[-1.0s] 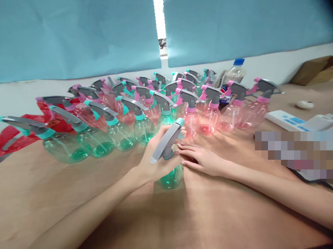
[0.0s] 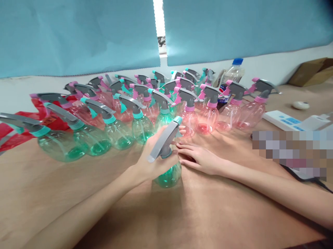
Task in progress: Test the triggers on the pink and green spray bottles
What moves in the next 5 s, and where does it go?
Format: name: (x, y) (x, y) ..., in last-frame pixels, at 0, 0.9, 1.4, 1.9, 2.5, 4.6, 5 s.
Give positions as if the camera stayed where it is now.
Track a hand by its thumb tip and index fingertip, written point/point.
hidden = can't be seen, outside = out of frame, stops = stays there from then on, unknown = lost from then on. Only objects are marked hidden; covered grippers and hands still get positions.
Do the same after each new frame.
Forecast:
left hand: (178, 151)/(184, 133) (174, 152)/(176, 143) (176, 153)/(174, 145) (179, 150)/(183, 137) (179, 152)/(183, 136) unknown

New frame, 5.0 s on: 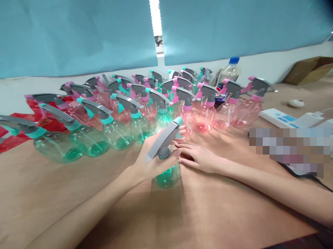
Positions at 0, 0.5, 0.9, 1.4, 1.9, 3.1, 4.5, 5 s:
green spray bottle with grey head: (165, 159) (165, 161) (155, 177) (1, 209) (5, 168) (14, 160) (13, 150) (13, 150)
green spray bottle with grey head: (50, 140) (50, 140) (50, 140) (50, 140) (50, 140) (49, 155) (152, 170) (147, 169)
left hand: (181, 150)/(186, 135) (183, 170)/(176, 131) (164, 207)/(158, 166) (23, 216)/(5, 194) (21, 172)/outside (22, 165)/outside (160, 158)/(158, 138) (155, 158)/(162, 140)
right hand: (179, 161)/(172, 153) (183, 164)/(177, 155) (178, 156)/(173, 151) (60, 174)/(61, 161) (33, 171)/(54, 145) (32, 172)/(56, 150) (137, 204)/(150, 162) (169, 184)/(165, 153)

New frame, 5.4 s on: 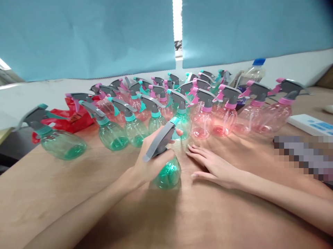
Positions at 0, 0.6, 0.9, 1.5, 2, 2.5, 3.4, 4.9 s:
left hand: (174, 150)/(183, 135) (173, 151)/(176, 145) (175, 150)/(183, 135) (178, 148)/(186, 133) (182, 145)/(189, 130) (182, 145)/(188, 131) (178, 147)/(184, 140) (182, 146)/(189, 130)

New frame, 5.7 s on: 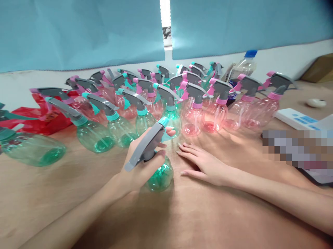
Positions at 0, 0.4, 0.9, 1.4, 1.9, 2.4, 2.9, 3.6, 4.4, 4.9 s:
left hand: (167, 151)/(176, 133) (165, 153)/(176, 134) (162, 154)/(168, 146) (162, 153)/(172, 140) (165, 151)/(171, 132) (164, 151)/(172, 133) (164, 150)/(172, 133) (165, 152)/(172, 134) (162, 151)/(168, 146) (164, 151)/(173, 130)

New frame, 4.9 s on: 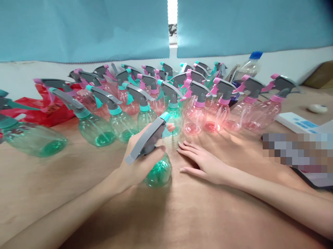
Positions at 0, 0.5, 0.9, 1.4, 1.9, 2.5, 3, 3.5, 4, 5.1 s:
green spray bottle with grey head: (153, 156) (154, 156) (154, 156) (154, 156) (153, 157) (153, 159) (153, 159) (153, 161) (154, 162) (41, 154)
left hand: (166, 146)/(176, 126) (167, 147)/(174, 129) (167, 146)/(173, 129) (166, 146)/(173, 130) (165, 147)/(173, 136) (164, 148)/(166, 144) (165, 149)/(174, 131) (165, 148)/(170, 139) (167, 154)/(165, 131) (55, 158)/(40, 146)
right hand: (182, 173)/(176, 151) (182, 173)/(176, 151) (182, 172)/(177, 150) (182, 172)/(177, 151) (182, 173)/(177, 151) (182, 173)/(176, 151) (182, 173)/(176, 151) (182, 173)/(175, 151) (175, 189)/(169, 152) (78, 145)/(87, 123)

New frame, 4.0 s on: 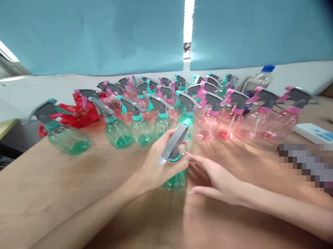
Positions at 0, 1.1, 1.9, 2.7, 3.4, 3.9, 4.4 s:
green spray bottle with grey head: (175, 163) (77, 150) (91, 135) (88, 131) stops
green spray bottle with grey head: (116, 127) (116, 127) (117, 132) (113, 137) (155, 169) (179, 167) (185, 160)
left hand: (187, 156)/(185, 135) (88, 155)/(76, 144) (99, 139)/(83, 125) (83, 152)/(63, 133) (157, 172)/(145, 143) (188, 159)/(183, 138) (194, 149)/(202, 131)
right hand: (192, 191)/(186, 156) (109, 144)/(115, 125) (103, 140)/(119, 122) (102, 145)/(114, 131) (145, 190)/(153, 159) (166, 195)/(177, 165) (206, 194)/(195, 162)

